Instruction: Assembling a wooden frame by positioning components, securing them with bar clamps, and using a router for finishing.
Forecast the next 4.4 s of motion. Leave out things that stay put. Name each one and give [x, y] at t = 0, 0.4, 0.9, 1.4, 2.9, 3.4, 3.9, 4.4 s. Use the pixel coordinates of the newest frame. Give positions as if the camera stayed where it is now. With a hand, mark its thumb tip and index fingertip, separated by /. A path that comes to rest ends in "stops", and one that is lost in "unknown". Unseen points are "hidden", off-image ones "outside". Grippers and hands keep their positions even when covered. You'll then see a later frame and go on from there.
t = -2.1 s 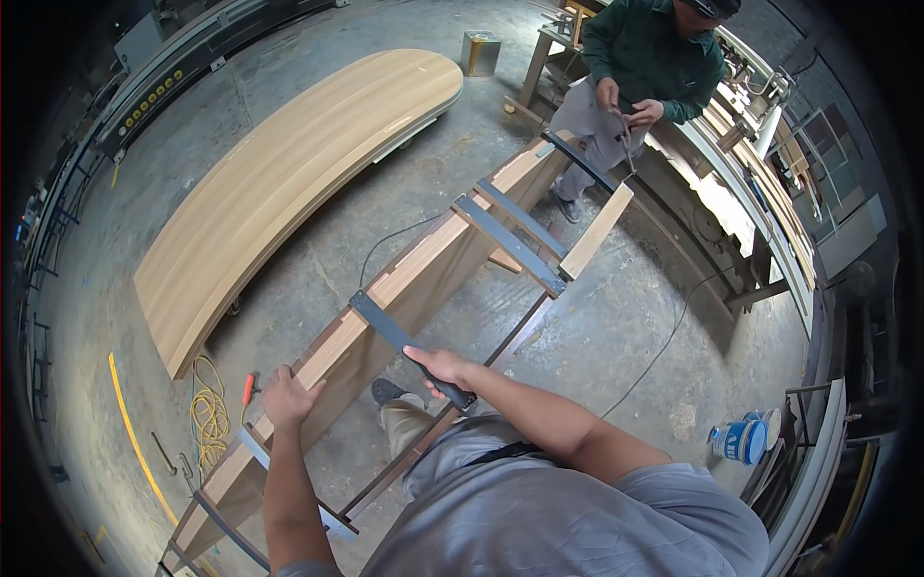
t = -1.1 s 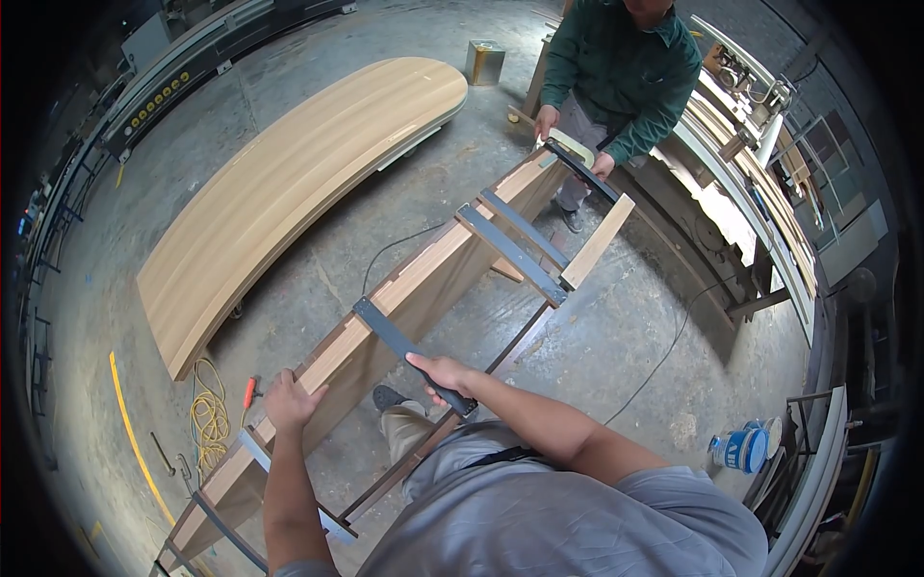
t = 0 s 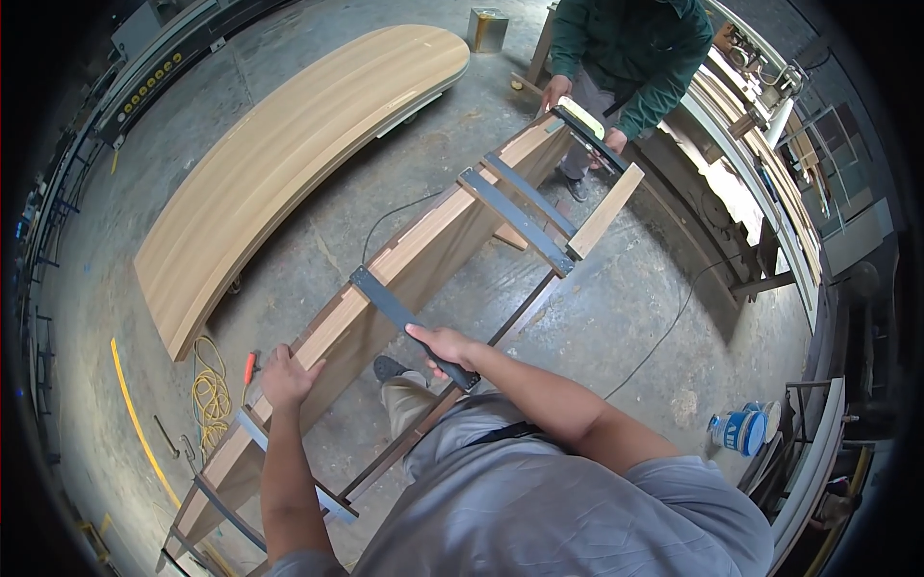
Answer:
right hand: [408, 325]/[422, 356] [408, 326]/[421, 355] [408, 327]/[424, 356] [412, 327]/[425, 356] [515, 326]/[516, 324] [560, 391]/[562, 398] [549, 377]/[550, 384] [558, 362]/[553, 374]

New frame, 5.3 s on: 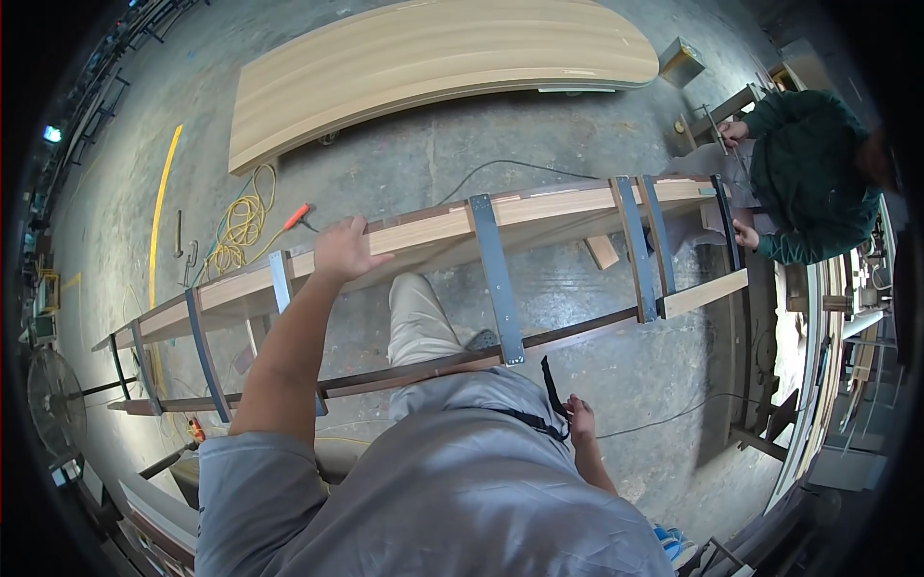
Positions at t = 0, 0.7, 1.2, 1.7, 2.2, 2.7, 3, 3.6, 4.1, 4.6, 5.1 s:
left hand: [387, 258]/[361, 229] [385, 259]/[359, 232] [388, 259]/[361, 231] [388, 258]/[361, 231] [381, 259]/[357, 232] [382, 259]/[357, 231] [382, 258]/[357, 229] [383, 258]/[358, 230] [383, 258]/[357, 230] [384, 258]/[358, 228] [371, 226]/[362, 226]
right hand: [573, 394]/[568, 399] [590, 351]/[587, 356] [504, 280]/[490, 308] [502, 280]/[493, 309] stops

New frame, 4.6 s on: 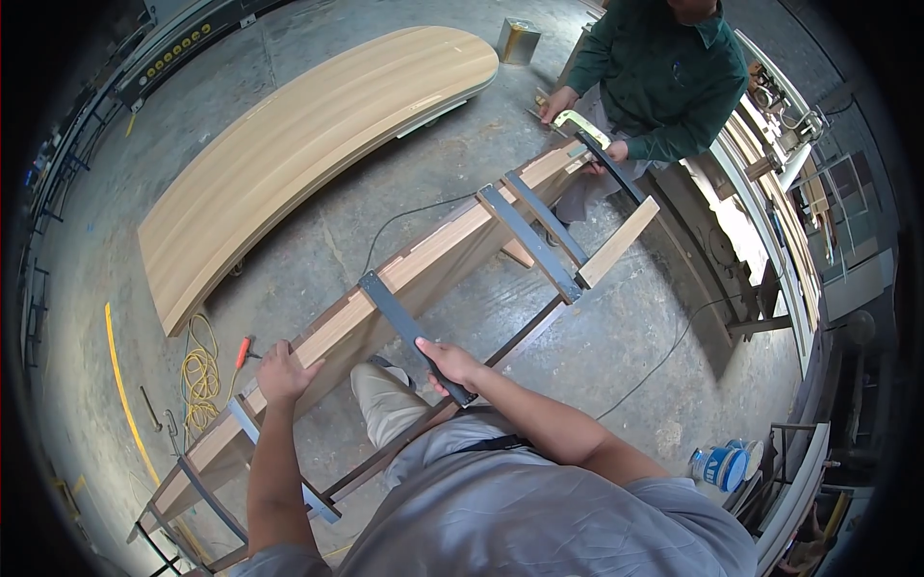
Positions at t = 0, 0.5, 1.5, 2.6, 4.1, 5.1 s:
left hand: [320, 364]/[287, 349] [296, 343]/[291, 345] [325, 358]/[291, 334] [330, 359]/[296, 347] [326, 365]/[293, 353] [328, 357]/[295, 346]

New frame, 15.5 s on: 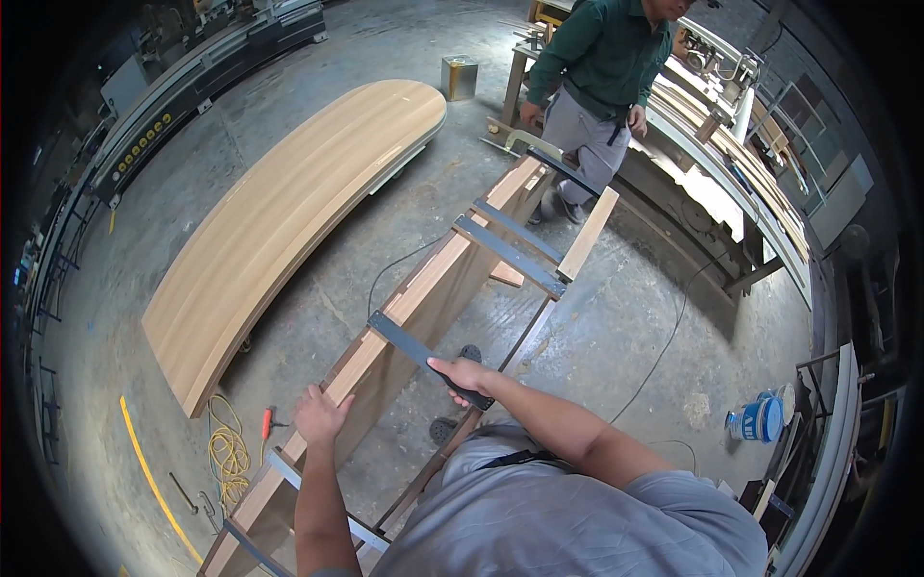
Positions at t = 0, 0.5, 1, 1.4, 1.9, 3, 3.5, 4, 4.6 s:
curved wooden frame with metal cross straps: [409, 342] [409, 343] [407, 340] [408, 348] [380, 383] [365, 410] [368, 400] stops
right hand: [430, 358]/[443, 386] [429, 360]/[441, 387] [433, 358]/[445, 384] [437, 358]/[450, 384] [441, 352]/[453, 378] [519, 348]/[525, 351] [534, 337]/[503, 353] [538, 336]/[511, 357] [535, 335]/[510, 359]

